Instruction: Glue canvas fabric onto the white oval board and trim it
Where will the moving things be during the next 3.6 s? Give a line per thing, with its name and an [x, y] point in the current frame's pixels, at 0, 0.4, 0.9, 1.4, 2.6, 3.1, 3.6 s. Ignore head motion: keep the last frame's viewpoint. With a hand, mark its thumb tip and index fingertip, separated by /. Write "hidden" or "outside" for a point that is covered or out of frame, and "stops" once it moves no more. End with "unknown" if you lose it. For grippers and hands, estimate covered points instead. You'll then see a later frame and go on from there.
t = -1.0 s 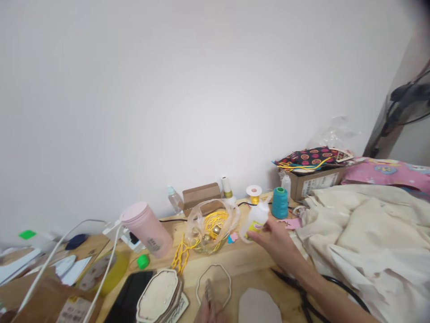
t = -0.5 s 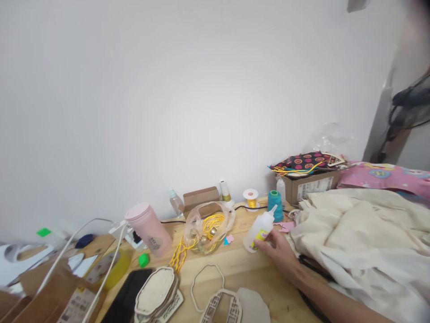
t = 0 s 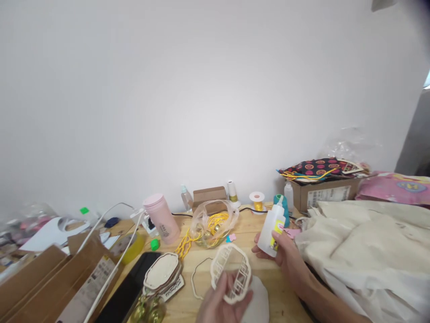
glue bottle with yellow label: [272, 230] [260, 235] [253, 244] [246, 240] stops
wooden lattice frame: [231, 272] [238, 246] [220, 254] [214, 264] [210, 260] stops
white oval board: [257, 302] [257, 302] [257, 302] [257, 302] hidden hidden [283, 303]
off-white canvas fabric: [373, 256] [373, 256] [373, 256] [373, 256] [412, 287] [416, 300] outside
left hand: [228, 263]/[231, 268] [237, 247]/[243, 234] [217, 237]/[221, 240] [208, 244]/[209, 243] unknown
right hand: [269, 230]/[261, 231] [254, 243]/[253, 230] [251, 253]/[249, 236] [254, 294]/[252, 248] [338, 290]/[331, 263] [399, 232]/[397, 241] [365, 226]/[355, 226]

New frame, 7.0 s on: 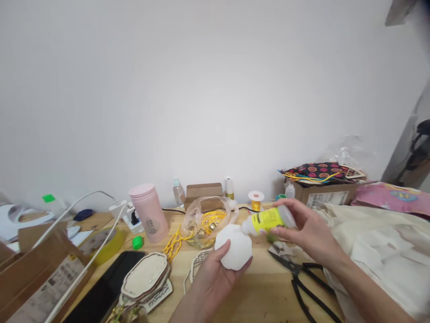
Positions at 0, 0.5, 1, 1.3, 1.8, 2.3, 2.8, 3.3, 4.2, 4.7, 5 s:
glue bottle with yellow label: [267, 221] [276, 212] [256, 230] [269, 219] [276, 211] [288, 221] [283, 226] [285, 216] [268, 213] [270, 218] [268, 219]
white oval board: [233, 247] [242, 257] [254, 276] [242, 276] [245, 271] [255, 279] stops
left hand: [231, 238]/[229, 230] [242, 248]/[241, 235] [243, 243]/[260, 237] [231, 246]/[244, 237] [242, 273]/[248, 244] [257, 287]/[259, 257] [260, 290]/[263, 262] [260, 288]/[265, 262] [261, 284]/[260, 244] [263, 291]/[260, 247] [263, 293]/[263, 258]
right hand: [271, 225]/[272, 205] [289, 209]/[284, 208] [266, 226]/[261, 225] [275, 222]/[278, 218] [274, 209]/[271, 203] [273, 226]/[279, 219] [267, 231]/[276, 228] [280, 215]/[277, 205] [257, 216]/[262, 210] [255, 225]/[261, 217] [253, 226]/[260, 219]

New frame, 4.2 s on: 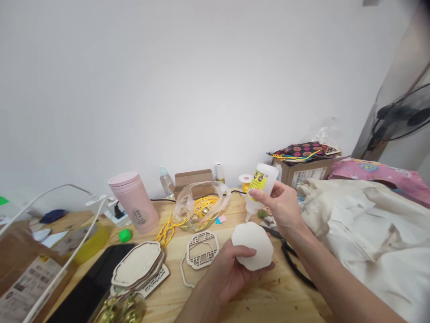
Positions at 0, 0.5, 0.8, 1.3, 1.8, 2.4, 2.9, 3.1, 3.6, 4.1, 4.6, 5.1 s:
glue bottle with yellow label: [260, 188] [261, 191] [260, 193] [259, 195] [257, 196] [256, 197] [254, 198] [253, 199] [251, 200] [255, 197] [269, 189] [261, 204]
white oval board: [253, 246] [253, 248] [252, 248] [252, 248] [252, 249] [251, 249] [251, 249] [251, 250] [250, 248] [248, 244] [239, 236] [237, 235]
left hand: [256, 252]/[253, 219] [258, 258]/[253, 221] [259, 259]/[257, 230] [259, 258]/[257, 228] [260, 260]/[258, 230] [259, 259]/[256, 229] [259, 260]/[256, 230] [259, 259]/[257, 229] [258, 258]/[256, 227] [256, 252]/[251, 223] [249, 240]/[240, 218] [246, 237]/[238, 217]
right hand: [250, 190]/[254, 185] [248, 199]/[253, 191] [247, 200]/[253, 193] [244, 203]/[251, 197] [243, 205]/[249, 198] [241, 206]/[248, 201] [240, 208]/[247, 202] [239, 209]/[247, 205] [237, 210]/[245, 204] [241, 207]/[249, 201] [255, 191]/[261, 181] [242, 207]/[250, 201]

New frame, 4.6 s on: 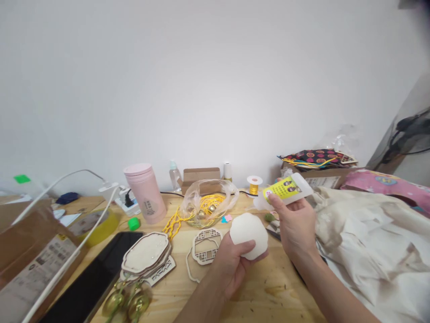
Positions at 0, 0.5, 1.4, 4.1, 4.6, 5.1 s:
glue bottle with yellow label: [284, 192] [275, 206] [277, 204] [277, 204] [275, 201] [273, 229]
white oval board: [249, 236] [246, 235] [246, 233] [245, 254] [245, 254] [249, 252]
left hand: [258, 241]/[249, 218] [255, 238]/[247, 217] [253, 234]/[245, 216] unknown
right hand: [269, 193]/[275, 183] [255, 208]/[262, 202] [259, 203]/[269, 200] [261, 203]/[269, 198] [263, 200]/[269, 197] [266, 224]/[267, 223]

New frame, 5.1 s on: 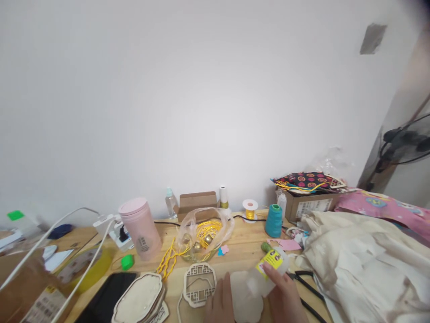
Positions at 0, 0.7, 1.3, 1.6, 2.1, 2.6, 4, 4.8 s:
glue bottle with yellow label: [268, 270] [275, 265] [270, 235] [265, 236] [267, 240] [265, 242] [265, 241] [269, 239]
white oval board: [245, 297] [245, 296] [237, 261] [238, 267] [246, 277] [246, 275] [250, 275] [250, 275]
left hand: [238, 317]/[226, 276] [241, 289]/[224, 266] [243, 257]/[240, 246] [244, 259]/[243, 250] [249, 266]/[249, 254] stops
right hand: [261, 265]/[262, 262] [277, 255]/[271, 256] [255, 233]/[261, 230] [250, 235]/[258, 234] [252, 240]/[261, 238] [249, 244]/[259, 243] [251, 241]/[259, 242] [255, 238]/[264, 237]

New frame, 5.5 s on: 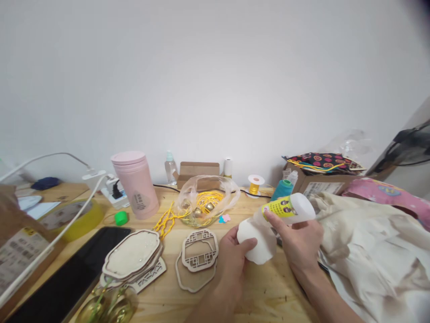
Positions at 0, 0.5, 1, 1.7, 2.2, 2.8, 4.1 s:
glue bottle with yellow label: [284, 211] [288, 209] [282, 214] [284, 211] [295, 207] [293, 207] [299, 213]
right hand: [267, 208]/[275, 207] [269, 209]/[277, 206] [265, 212]/[273, 209] [266, 211]/[274, 210] [273, 206]/[281, 204] [274, 205]/[282, 203] [275, 210]/[285, 202]

